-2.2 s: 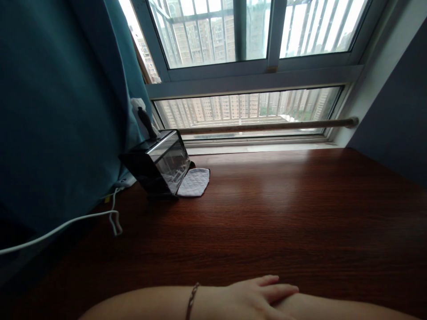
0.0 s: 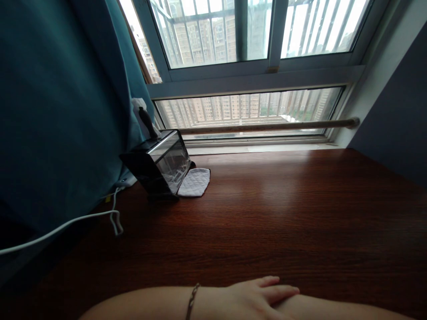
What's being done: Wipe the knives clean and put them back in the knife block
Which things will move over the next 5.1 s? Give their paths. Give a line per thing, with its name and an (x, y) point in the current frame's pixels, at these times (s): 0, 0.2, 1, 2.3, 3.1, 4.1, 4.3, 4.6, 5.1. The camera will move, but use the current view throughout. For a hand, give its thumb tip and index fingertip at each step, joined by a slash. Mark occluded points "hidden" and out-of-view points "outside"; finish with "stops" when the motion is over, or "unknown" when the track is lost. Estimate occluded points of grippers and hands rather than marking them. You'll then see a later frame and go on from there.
black knife block: (159, 164) (159, 164) (159, 164) (159, 164) (181, 170) (251, 175) (254, 175) (257, 167) (257, 167)
white and black cloth: (195, 182) (195, 182) (195, 182) (264, 220) (278, 236) (278, 236) (278, 236) (279, 226) (275, 210)
honing steel with black handle: (148, 125) (148, 125) (148, 125) (148, 125) (170, 128) (248, 122) (249, 121) (250, 120) (247, 116)

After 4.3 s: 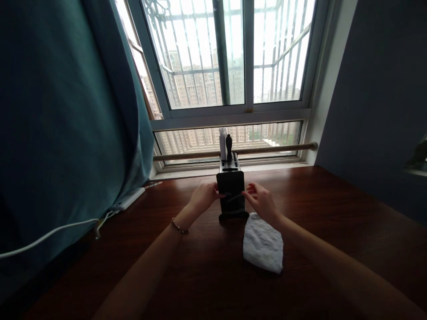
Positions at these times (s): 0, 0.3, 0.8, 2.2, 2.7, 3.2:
white and black cloth: (263, 244) (263, 235) (258, 222) (269, 216) (307, 200) (292, 205)
honing steel with black handle: (230, 150) (230, 150) (229, 146) (223, 147) (252, 190) (277, 211)
left hand: (224, 194)/(220, 193) (226, 168)/(220, 161) (236, 144)/(226, 145) (200, 127)/(199, 134) (230, 191)/(230, 192) (251, 213)/(250, 212)
right hand: (243, 194)/(247, 189) (252, 267)/(249, 238) (247, 231)/(241, 224) (281, 200)/(269, 200) (323, 188)/(312, 182) (279, 207)/(282, 213)

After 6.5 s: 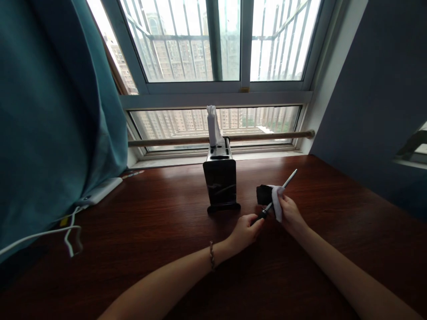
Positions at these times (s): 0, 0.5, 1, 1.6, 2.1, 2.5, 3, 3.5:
white and black cloth: (271, 198) (302, 187) (317, 190) (273, 200) (275, 200) (266, 204) (261, 206) (262, 207)
honing steel with black handle: (272, 203) (272, 212) (266, 202) (262, 198) (260, 194) (262, 196) (266, 200) (266, 200)
left hand: (267, 220)/(261, 228) (266, 220)/(263, 231) (257, 215)/(255, 224) (258, 214)/(253, 221) (255, 212)/(252, 218) (257, 213)/(254, 220) (261, 219)/(257, 224) (262, 218)/(258, 223)
right hand: (275, 192)/(272, 194) (305, 182)/(304, 182) (326, 188)/(323, 183) (272, 196)/(273, 195) (284, 192)/(279, 188) (271, 208)/(268, 202) (265, 208)/(262, 206) (264, 208)/(262, 205)

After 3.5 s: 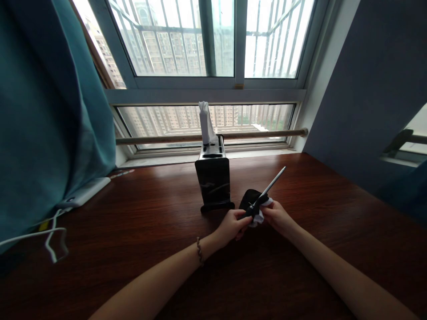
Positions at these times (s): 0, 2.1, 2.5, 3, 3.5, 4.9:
white and black cloth: (256, 205) (305, 187) (316, 184) (258, 209) (259, 212) (301, 186)
honing steel with black handle: (260, 198) (269, 214) (268, 210) (259, 198) (261, 198) (268, 210)
left hand: (255, 217)/(251, 222) (261, 230)/(257, 233) (258, 226)/(253, 231) (253, 216)/(250, 221) (252, 215)/(250, 222) (261, 226)/(256, 230)
right hand: (257, 207)/(256, 203) (311, 182)/(307, 175) (326, 180)/(319, 172) (260, 203)/(258, 201) (257, 208)/(257, 205) (300, 181)/(305, 182)

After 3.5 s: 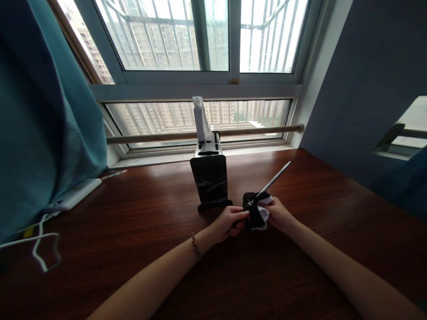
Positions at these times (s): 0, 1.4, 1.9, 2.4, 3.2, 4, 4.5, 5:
white and black cloth: (257, 210) (298, 182) (296, 179) (278, 188) (261, 206) (305, 181) (251, 210) (253, 213)
honing steel with black handle: (259, 196) (266, 207) (260, 204) (259, 202) (263, 198) (266, 206) (248, 190) (261, 196)
left hand: (250, 212)/(248, 220) (260, 223)/(254, 228) (253, 217)/(250, 225) (253, 217)/(249, 223) (257, 219)/(250, 224) (257, 225)/(255, 228) (248, 212)/(244, 214) (252, 221)/(251, 221)
right hand: (256, 205)/(255, 203) (298, 176)/(302, 177) (298, 177)/(299, 174) (280, 181)/(281, 180) (257, 202)/(258, 200) (307, 173)/(308, 172) (258, 205)/(254, 201) (252, 213)/(251, 209)

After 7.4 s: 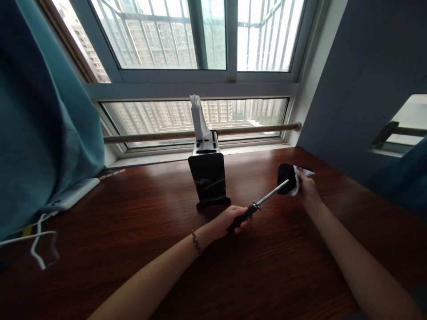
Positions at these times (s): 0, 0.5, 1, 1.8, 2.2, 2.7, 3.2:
white and black cloth: (292, 179) (296, 179) (287, 180) (257, 202) (257, 203) stops
honing steel with black handle: (260, 203) (261, 204) (256, 202) (259, 194) stops
left hand: (248, 206)/(251, 220) (250, 213)/(249, 220) (249, 214)/(246, 214) (253, 217)/(244, 215) (252, 213)/(248, 215) (243, 218)/(244, 218) (251, 215)/(250, 221)
right hand: (296, 167)/(295, 170) (302, 169)/(300, 170) (288, 170)/(286, 174) (254, 199)/(255, 196) unknown

